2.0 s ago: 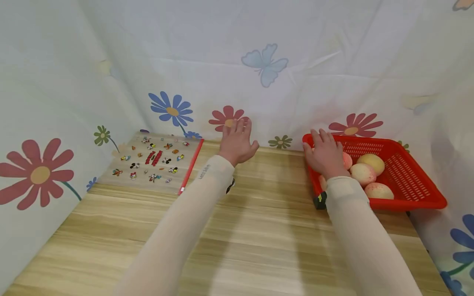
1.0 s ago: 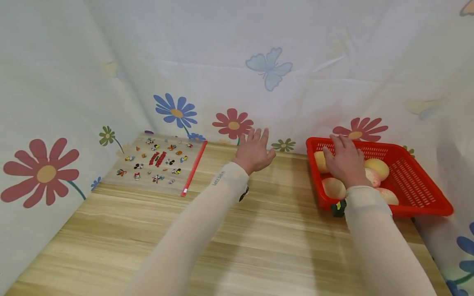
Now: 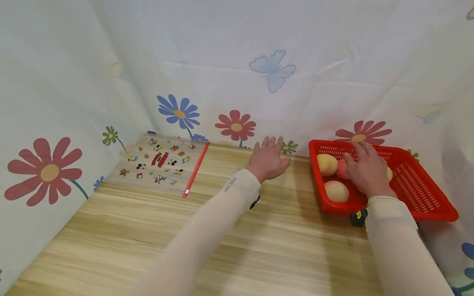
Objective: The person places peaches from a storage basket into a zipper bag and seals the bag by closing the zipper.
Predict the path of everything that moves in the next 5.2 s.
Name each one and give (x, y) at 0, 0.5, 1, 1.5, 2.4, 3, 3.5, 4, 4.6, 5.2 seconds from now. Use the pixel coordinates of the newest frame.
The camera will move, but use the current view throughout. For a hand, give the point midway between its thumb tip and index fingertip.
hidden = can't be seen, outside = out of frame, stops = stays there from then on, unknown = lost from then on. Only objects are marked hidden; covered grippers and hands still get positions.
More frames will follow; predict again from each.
left hand: (280, 147) (286, 151) (291, 155) (297, 161) (308, 167) (312, 171) (314, 173) (317, 174) stops
right hand: (340, 147) (353, 150) (361, 154) (369, 158) (389, 165) (401, 170) (409, 177) (416, 181) (423, 184) (423, 186)

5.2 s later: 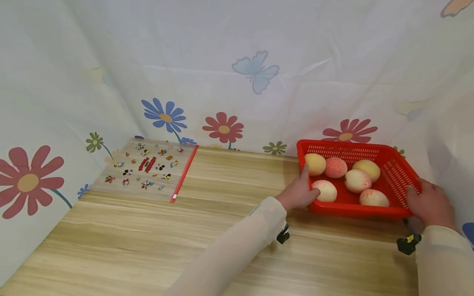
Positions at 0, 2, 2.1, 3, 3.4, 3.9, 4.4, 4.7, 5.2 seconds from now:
red plastic basket: (366, 180) (348, 180) (347, 180) (338, 181) (334, 182) (327, 181) (323, 181) (320, 180) (315, 179)
left hand: (306, 175) (290, 174) (289, 173) (279, 174) (274, 174) (268, 173) (263, 173) (260, 172) (255, 171)

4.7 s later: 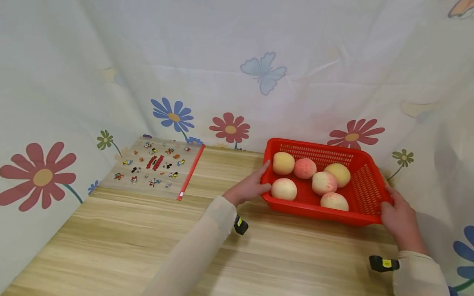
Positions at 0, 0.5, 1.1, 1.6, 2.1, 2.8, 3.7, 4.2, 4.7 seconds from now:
red plastic basket: (326, 181) (321, 180) (313, 179) (305, 180) (298, 179) (291, 177) (284, 175) (280, 173) (277, 172)
left hand: (266, 172) (261, 171) (254, 171) (248, 171) (243, 170) (236, 169) (230, 167) (227, 166) (223, 165)
right hand: (379, 190) (374, 190) (366, 190) (355, 190) (347, 188) (339, 186) (332, 182) (328, 181) (324, 180)

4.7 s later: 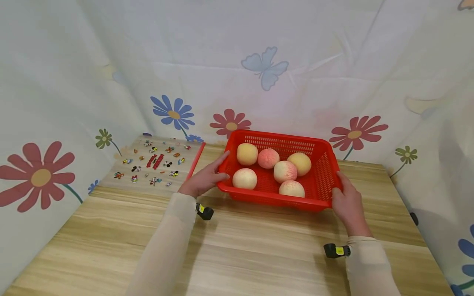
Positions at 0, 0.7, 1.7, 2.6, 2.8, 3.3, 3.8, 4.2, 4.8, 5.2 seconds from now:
left hand: (226, 163) (223, 162) (223, 162) (221, 162) (221, 162) (219, 158) (206, 156) (198, 158) (191, 161) (188, 162)

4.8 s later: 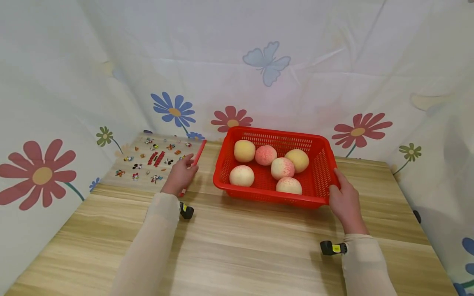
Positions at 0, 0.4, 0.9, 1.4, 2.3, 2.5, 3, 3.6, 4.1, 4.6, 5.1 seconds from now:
clear cartoon-print zipper bag: (154, 162) (154, 162) (154, 162) (154, 162) (154, 161) (154, 161) (155, 162) (157, 162) (159, 163) (160, 164) (163, 165)
right hand: (327, 173) (327, 173) (327, 173) (327, 173) (328, 173) (328, 173) (326, 173) (321, 170) (308, 167) (291, 166) (276, 163)

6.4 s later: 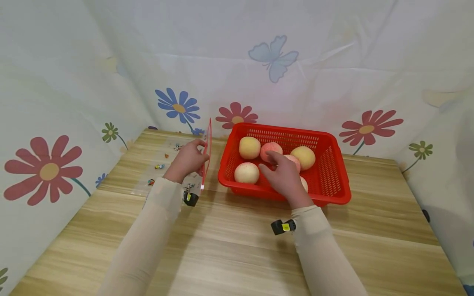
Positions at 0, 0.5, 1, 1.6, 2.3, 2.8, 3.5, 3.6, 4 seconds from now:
clear cartoon-print zipper bag: (177, 164) (182, 165) (186, 166) (190, 167) (193, 167) (196, 168) (197, 167) stops
left hand: (205, 150) (208, 151) (211, 151) (215, 152) (219, 154) (223, 156) (220, 157) (218, 154) (208, 146)
right hand: (257, 158) (249, 158) (240, 158) (231, 159) (222, 158) (221, 161) (221, 159) (222, 159) (227, 162)

